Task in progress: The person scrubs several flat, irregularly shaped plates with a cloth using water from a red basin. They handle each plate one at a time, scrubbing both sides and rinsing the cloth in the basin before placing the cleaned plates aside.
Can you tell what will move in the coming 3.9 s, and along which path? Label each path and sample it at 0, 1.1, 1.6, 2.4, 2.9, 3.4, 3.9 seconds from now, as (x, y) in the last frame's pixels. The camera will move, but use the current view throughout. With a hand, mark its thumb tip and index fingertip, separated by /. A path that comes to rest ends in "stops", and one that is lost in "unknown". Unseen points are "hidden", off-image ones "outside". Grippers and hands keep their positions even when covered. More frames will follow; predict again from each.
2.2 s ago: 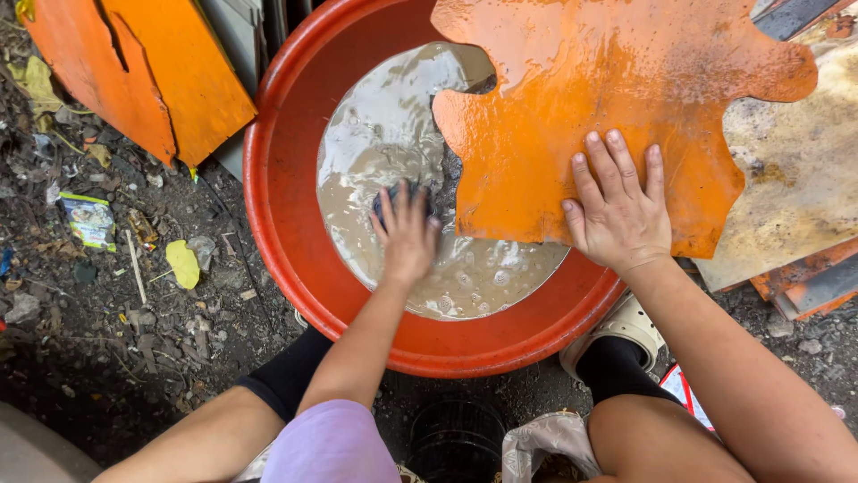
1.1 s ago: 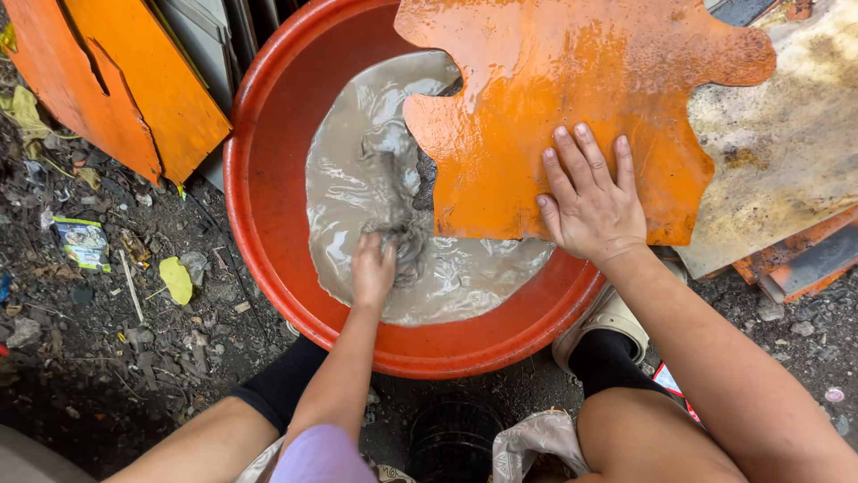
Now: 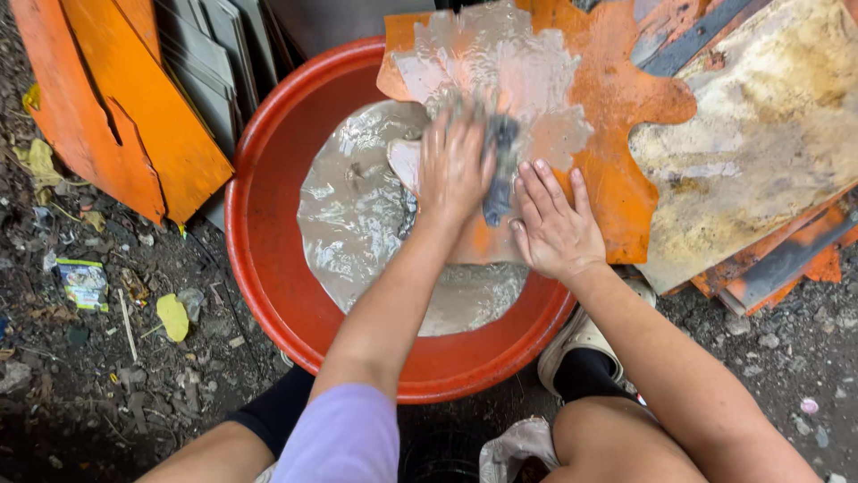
irregular orange plate: (530, 127) (537, 130) (536, 124) (522, 133) (519, 127) (494, 128) (457, 154)
blue-gray cloth: (493, 154) (426, 237) (450, 112) (480, 97) (552, 89) (547, 165) (484, 206)
left hand: (492, 145)/(484, 114) (433, 244)/(418, 231) (467, 132)/(473, 101) (502, 116)/(503, 91) (569, 113)/(570, 98) (563, 193)/(563, 183) (500, 231)/(504, 212)
right hand: (518, 226)/(520, 180) (520, 220)/(527, 175) (519, 218)/(525, 176) (634, 184)/(663, 171) (617, 183)/(635, 183) (600, 186)/(617, 191) (553, 186)/(572, 185)

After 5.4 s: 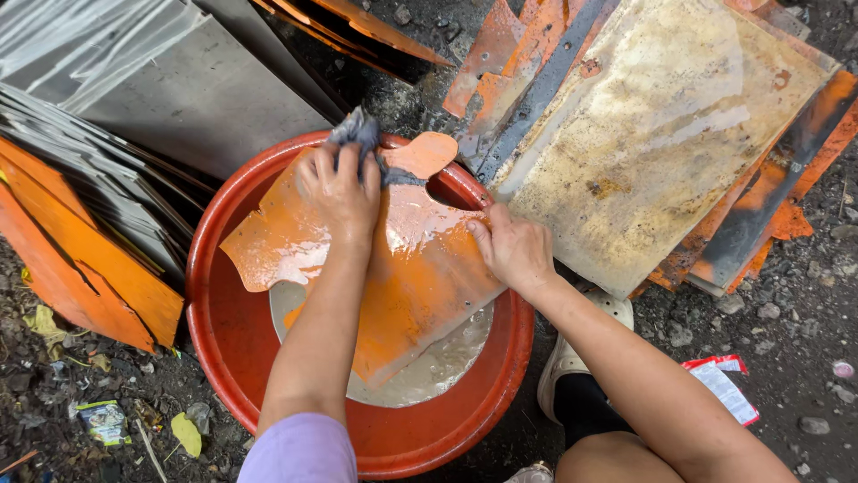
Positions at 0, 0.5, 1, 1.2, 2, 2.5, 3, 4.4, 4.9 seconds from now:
irregular orange plate: (382, 248) (368, 237) (369, 239) (372, 240) (374, 227) (371, 213) (366, 207) (341, 216) (337, 214)
blue-gray cloth: (354, 138) (394, 272) (392, 233) (332, 200) (314, 234) (405, 287) (415, 292) (421, 257) (434, 260)
left hand: (368, 157)/(359, 149) (413, 285)/(403, 275) (403, 239)/(387, 233) (338, 201)/(320, 200) (324, 237)/(307, 232) (424, 300)/(413, 295) (441, 309)/(431, 301) (432, 286)/(368, 213) (435, 291)/(369, 213)
right hand: (471, 222)/(494, 219) (472, 220)/(493, 217) (475, 214)/(493, 212) (478, 215)/(495, 212) (486, 207)/(504, 208) (489, 199)/(505, 202) (485, 204)/(493, 206) (426, 278)/(411, 259) (433, 269)/(422, 246)

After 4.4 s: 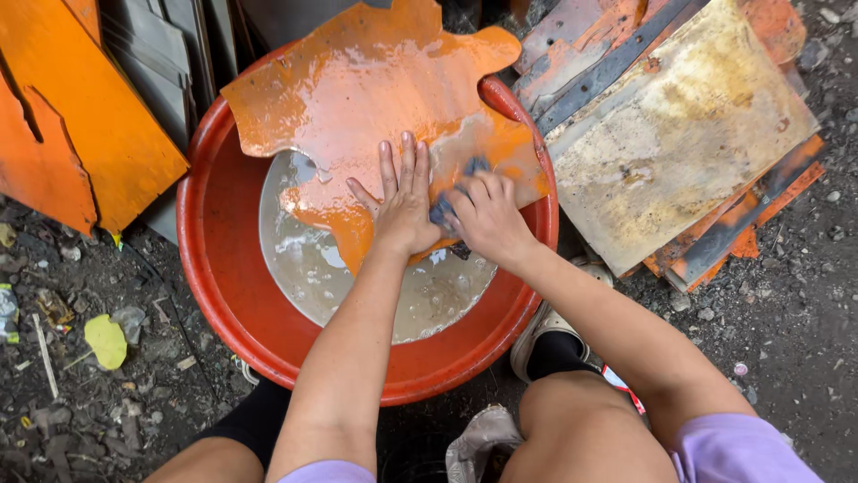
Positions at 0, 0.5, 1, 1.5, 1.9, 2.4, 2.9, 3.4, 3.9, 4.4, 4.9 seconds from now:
irregular orange plate: (389, 131) (387, 128) (385, 128) (384, 129) (388, 130) (392, 133) (401, 135) (400, 133) (401, 131) (412, 122) (412, 122)
blue-gray cloth: (459, 195) (471, 200) (504, 186) (502, 159) (520, 193) (504, 197) (491, 205) (513, 203) (466, 160) (484, 290) (416, 301)
left hand: (456, 227)/(419, 137) (460, 231)/(420, 137) (465, 237)/(424, 140) (465, 239)/(424, 142) (458, 233)/(426, 145) (451, 214)/(428, 144) (453, 209)/(432, 137) (453, 210)/(432, 137) (453, 211)/(431, 138) (335, 251)/(300, 243) (383, 277)/(382, 270)
right hand: (454, 217)/(453, 193) (465, 210)/(466, 183) (497, 197)/(497, 169) (497, 168)/(501, 141) (514, 211)/(516, 184) (490, 222)/(492, 196) (479, 232)/(484, 209) (508, 214)/(519, 193) (449, 172)/(455, 147) (486, 299)/(473, 272) (420, 308)/(420, 273)

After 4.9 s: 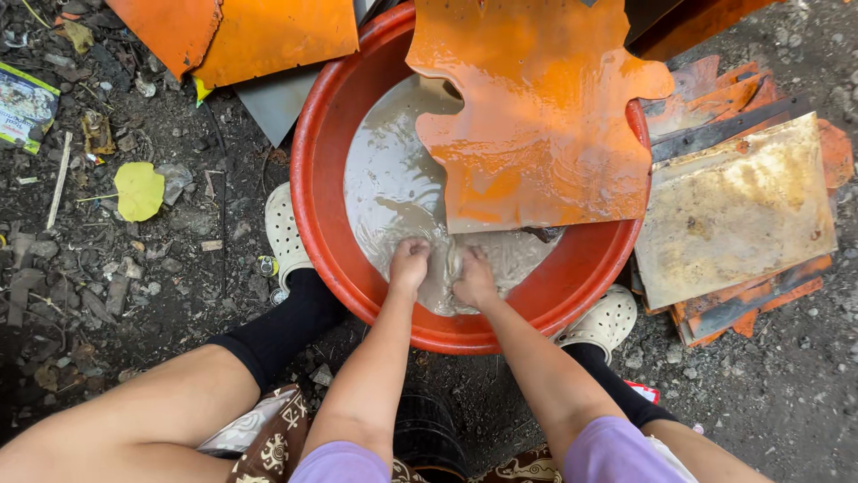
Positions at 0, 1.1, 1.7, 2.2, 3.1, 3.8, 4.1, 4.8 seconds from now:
blue-gray cloth: (449, 275) (567, 139) (574, 125) (576, 21) (515, 197) (578, 224) (514, 263) (496, 213)
left hand: (429, 241)/(428, 235) (468, 206)/(456, 187) (471, 204)/(454, 180) (477, 200)/(457, 186) (470, 196)/(456, 184) (469, 193)/(454, 187) (440, 199)/(437, 197) (461, 207)/(455, 180)
right hand: (449, 283)/(459, 252) (548, 149)/(562, 128) (551, 136)/(562, 106) (573, 35)/(573, 10) (514, 218)/(505, 190) (576, 253)/(584, 224) (485, 281)/(510, 256) (500, 237)/(518, 172)

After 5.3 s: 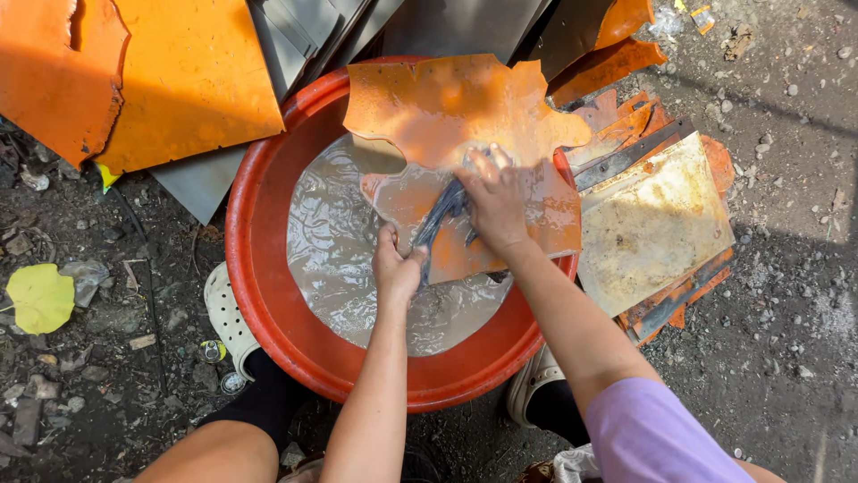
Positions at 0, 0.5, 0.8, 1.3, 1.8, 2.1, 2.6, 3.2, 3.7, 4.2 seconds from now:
irregular orange plate: (469, 161) (468, 162) (461, 166) (452, 167) (465, 166) (456, 166) (452, 161) (450, 160) (438, 165) (497, 109)
blue-gray cloth: (456, 201) (469, 198) (531, 123) (538, 109) (489, 196) (561, 131) (535, 200) (475, 240) (541, 257) (455, 305)
left hand: (423, 247)/(399, 222) (416, 235)/(399, 231) (416, 238)/(395, 232) (415, 237)/(395, 241) (415, 230)/(396, 231) (414, 232)/(393, 229) (399, 229)/(378, 233) (389, 219)/(372, 226) (366, 217)/(356, 219) (399, 173)/(379, 167)
right hand: (473, 189)/(457, 170) (450, 230)/(450, 207) (513, 115)/(519, 96) (517, 122)/(511, 97) (479, 216)/(463, 193) (543, 116)/(556, 88) (516, 216)/(507, 190) (463, 269)/(453, 243) (541, 264)/(554, 246) (582, 246)/(608, 202)

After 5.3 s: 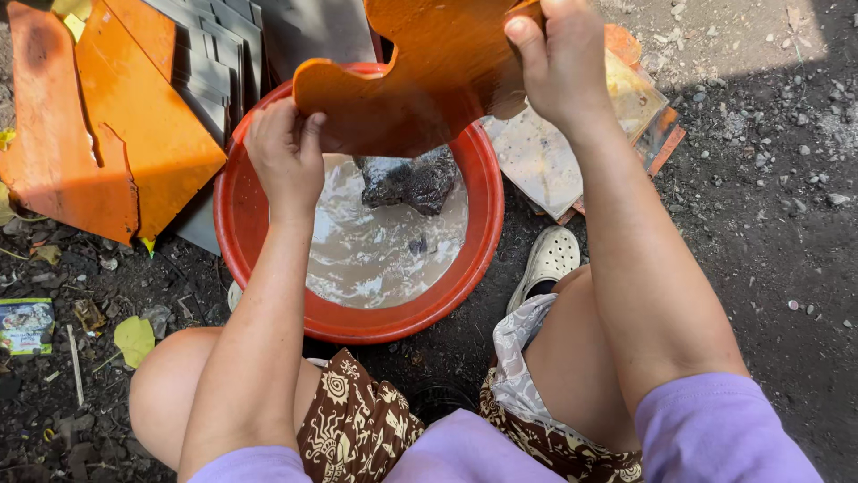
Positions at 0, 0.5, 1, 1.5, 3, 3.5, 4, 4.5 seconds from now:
irregular orange plate: (418, 67) (363, 59) (360, 26) (365, 29) hidden outside outside outside
left hand: (325, 111)/(309, 114) (313, 107)/(297, 94) (302, 106)/(283, 89) (310, 105)/(287, 91) (324, 155)/(300, 119) (308, 171)/(288, 139) (337, 187)/(327, 158) (355, 197)/(348, 167)
right hand: (522, 23)/(534, 6) (510, 11)/outside (507, 5)/outside outside unknown

